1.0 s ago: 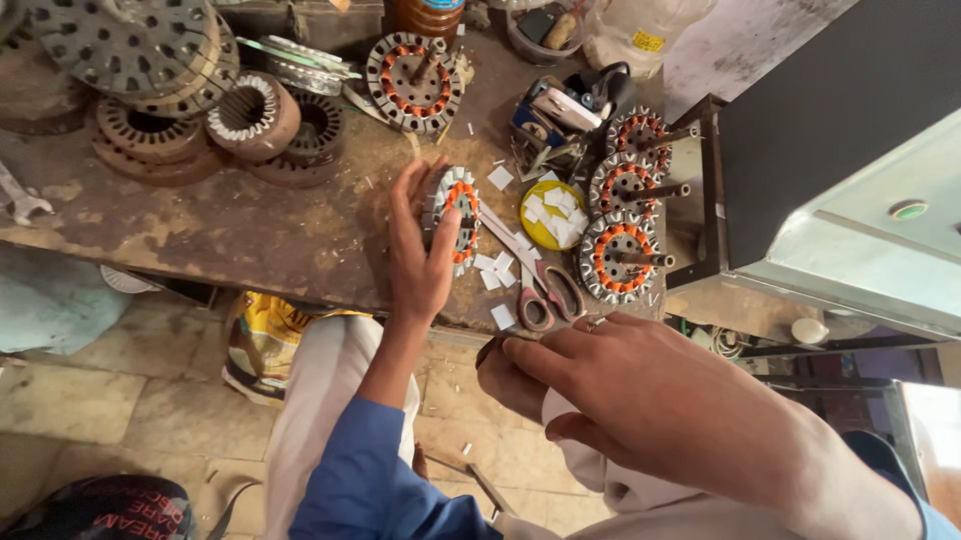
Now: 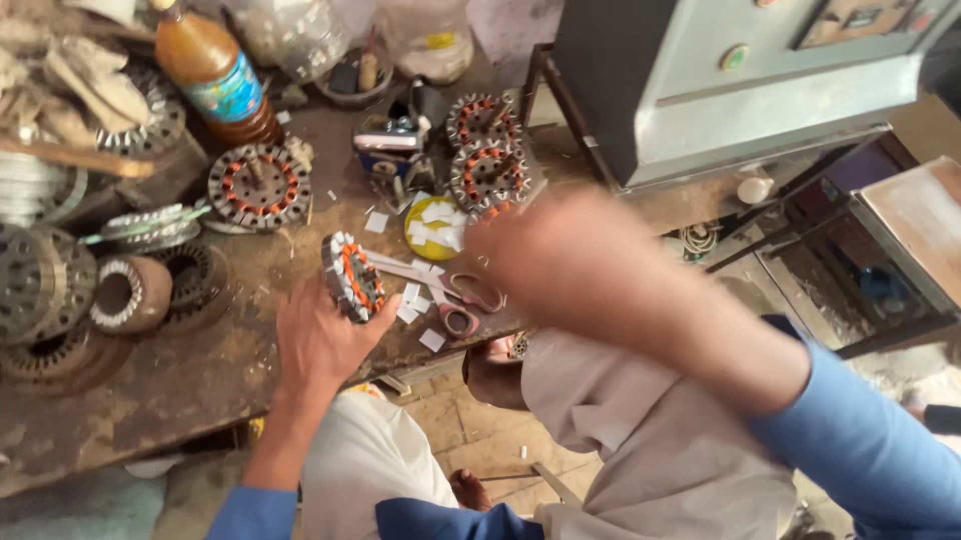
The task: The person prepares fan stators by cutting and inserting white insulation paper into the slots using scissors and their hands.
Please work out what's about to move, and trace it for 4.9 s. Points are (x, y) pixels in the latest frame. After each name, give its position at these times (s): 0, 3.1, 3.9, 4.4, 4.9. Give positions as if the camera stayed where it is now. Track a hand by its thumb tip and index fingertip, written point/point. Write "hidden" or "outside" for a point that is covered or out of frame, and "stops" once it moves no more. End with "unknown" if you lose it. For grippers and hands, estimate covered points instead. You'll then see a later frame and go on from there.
copper-wound stator with white insulation: (353, 278) (324, 139) stops
copper-wound fan stator: (260, 186) (263, 190) (311, 221) (314, 259) (317, 300)
left hand: (396, 295)/(352, 269) (261, 161)/(235, 154) (279, 262)/(275, 247) unknown

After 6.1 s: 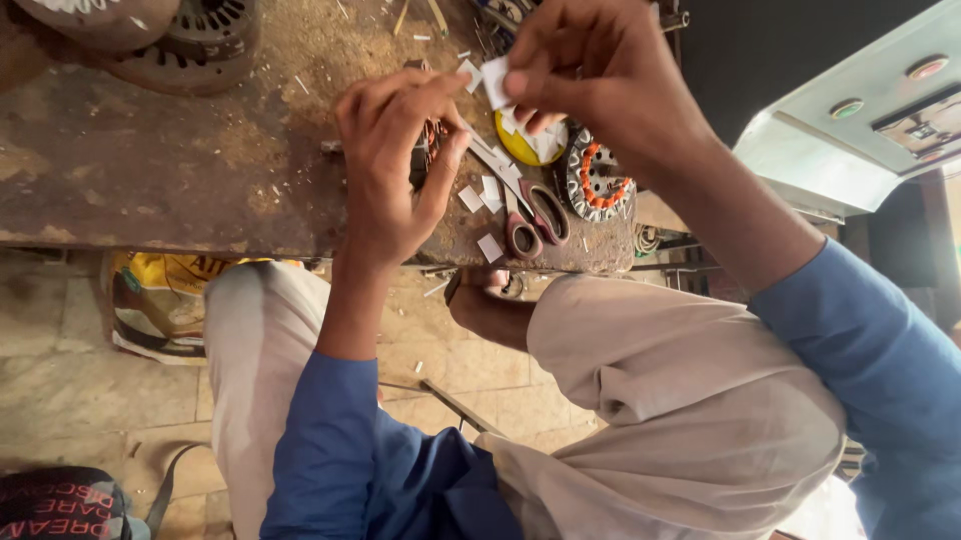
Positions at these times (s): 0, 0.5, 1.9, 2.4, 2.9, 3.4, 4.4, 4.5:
copper-wound fan stator: (426, 143) (430, 140) (450, 141) (435, 152) (426, 158) (416, 143) (404, 128) (405, 130)
small white insulation paper piece: (497, 83) (469, 134) (462, 125) (455, 141) (435, 136) (432, 158) (458, 98) (459, 105)
left hand: (470, 130)/(462, 84) (479, 149)/(458, 122) (481, 143)/(464, 138) (436, 133)/(445, 130) (387, 158)/(423, 79) (378, 149)/(429, 84) (447, 131)/(433, 111) (455, 138)/(437, 115)
right hand: (508, 89)/(518, 70) (490, 132)/(476, 120) (487, 151)/(487, 132) (468, 152)/(472, 140) (442, 146)/(446, 134) (435, 173)/(438, 162) (464, 120)/(465, 104) (469, 126)/(469, 109)

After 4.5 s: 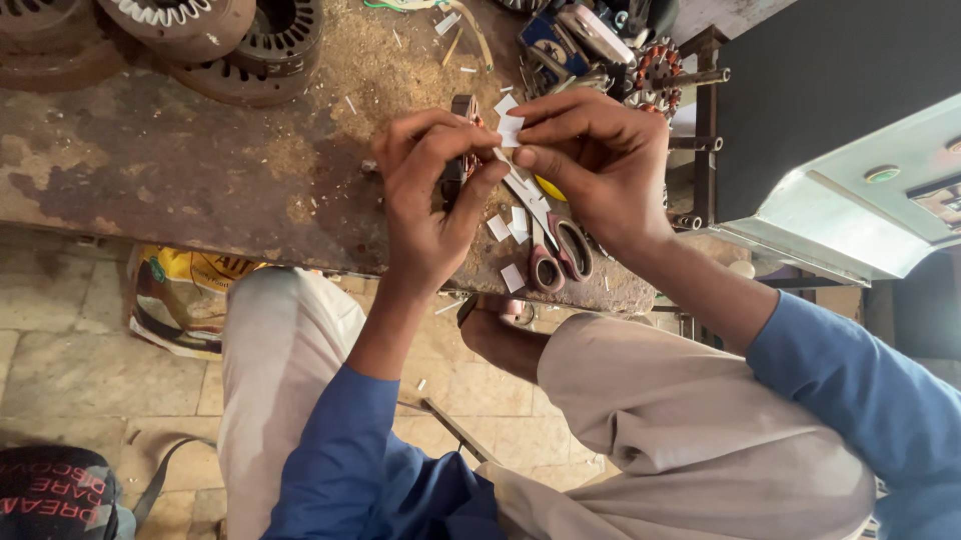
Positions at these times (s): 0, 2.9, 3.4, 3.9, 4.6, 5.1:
copper-wound fan stator: (461, 153) hidden hidden (528, 167) (480, 181) (476, 183)
small white insulation paper piece: (509, 132) hidden hidden hidden (491, 163) (483, 172)

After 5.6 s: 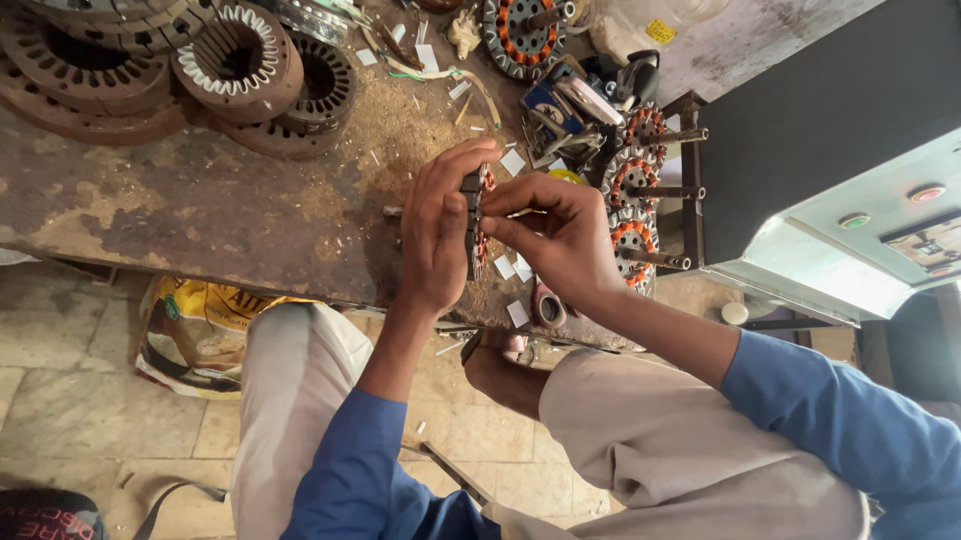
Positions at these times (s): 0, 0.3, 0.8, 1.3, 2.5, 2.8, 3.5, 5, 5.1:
copper-wound fan stator: (475, 219) (473, 221) (473, 211) (472, 208) (469, 196) (471, 194) (491, 147) (505, 198) (505, 198)
small white insulation paper piece: (479, 213) (478, 215) (478, 217) (479, 215) (478, 206) (481, 205) (630, 260) (548, 379) (537, 385)
left hand: (452, 194)/(492, 152) (452, 198)/(491, 156) (445, 194)/(487, 154) (446, 190)/(490, 158) (451, 180)/(483, 153) (454, 182)/(486, 156) (533, 106)/(522, 104) (531, 372)/(526, 350) (529, 380)/(526, 365)
right hand: (486, 226)/(488, 213) (488, 235)/(491, 225) (487, 233)/(491, 219) (492, 224)/(493, 212) (491, 217)/(516, 218) (491, 219)/(516, 220) (634, 276)/(648, 262) (556, 391)/(563, 383) (543, 392)/(549, 381)

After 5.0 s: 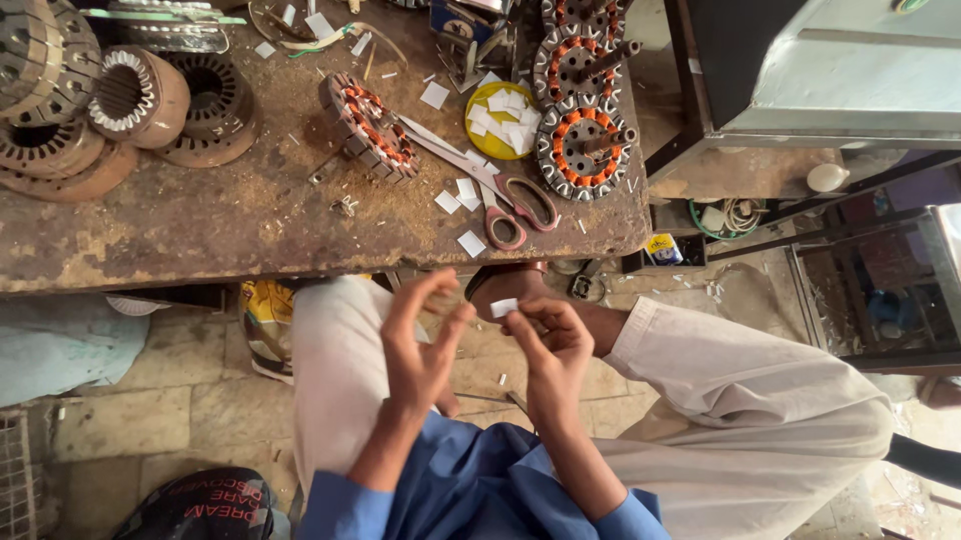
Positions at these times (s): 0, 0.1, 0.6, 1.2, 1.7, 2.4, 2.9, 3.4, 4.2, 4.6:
pink-handled scissors: (483, 175) (483, 175) (494, 176) (498, 363) (472, 370) stops
small white insulation paper piece: (503, 307) (486, 315) (445, 293) (429, 285) (422, 297) (426, 300) (426, 300) (429, 302) (438, 301) (441, 306)
left hand: (460, 300)/(449, 279) (471, 310)/(468, 296) (439, 299)/(435, 283) (425, 291)/(420, 282) (418, 296)/(414, 293) (427, 297)/(421, 299) (426, 297)/(421, 298) (429, 299)/(424, 300) (436, 300)/(430, 299) (440, 303)/(434, 303)
right hand: (514, 318)/(521, 309) (496, 321)/(504, 309) (507, 217)/(526, 194) (504, 426)/(485, 401) (466, 432)/(470, 402) (465, 434)/(477, 404) (464, 435)/(478, 403) (462, 433)/(480, 409) (471, 432)/(474, 405) (466, 425)/(480, 404)

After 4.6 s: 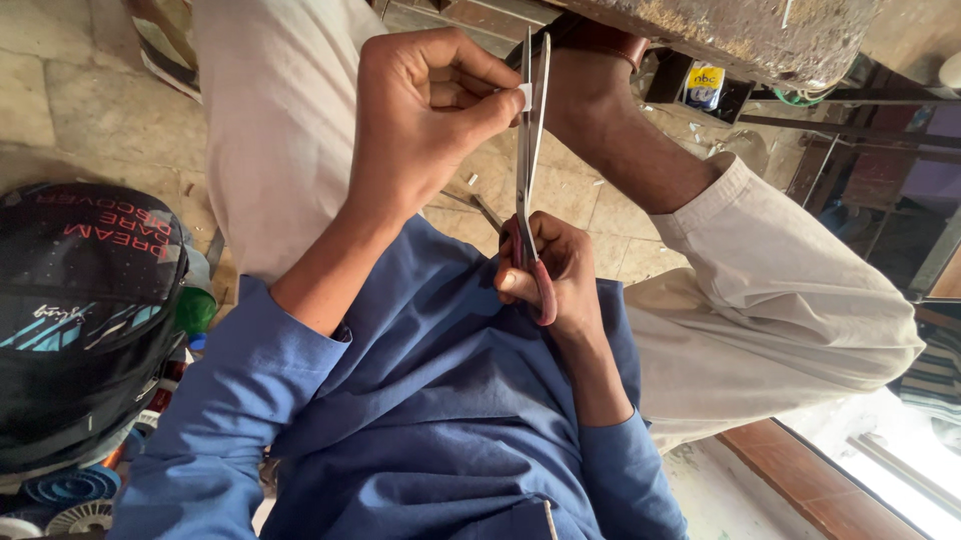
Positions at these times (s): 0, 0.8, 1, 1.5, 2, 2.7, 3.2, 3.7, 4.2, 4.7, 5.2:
pink-handled scissors: (524, 207) (524, 209) (523, 209) (525, 209) (525, 209) (552, 197) (561, 201) (546, 208) (523, 214) (519, 218) (543, 214)
small white insulation paper piece: (524, 98) (526, 105) (524, 105) (522, 105) (526, 126) outside outside outside stops
small white insulation paper piece: outside outside outside outside outside outside outside (573, 109) (542, 101) (541, 109) outside
left hand: (521, 93)/(513, 88) (524, 102)/(515, 102) (522, 101)/(512, 100) (518, 101)/(511, 96) (526, 117)/(520, 108) outside outside (566, 109)/(563, 48) (530, 104)/(529, 90) (528, 111)/(529, 97) outside
right hand: (497, 280)/(509, 251) (485, 271)/(510, 257) (484, 269)/(509, 256) (485, 267)/(510, 255) (484, 265)/(510, 257) (504, 243)/(527, 246) (514, 237)/(536, 245) (510, 267)/(518, 250) (485, 270)/(505, 259) (478, 273)/(505, 268) (500, 262)/(527, 262)

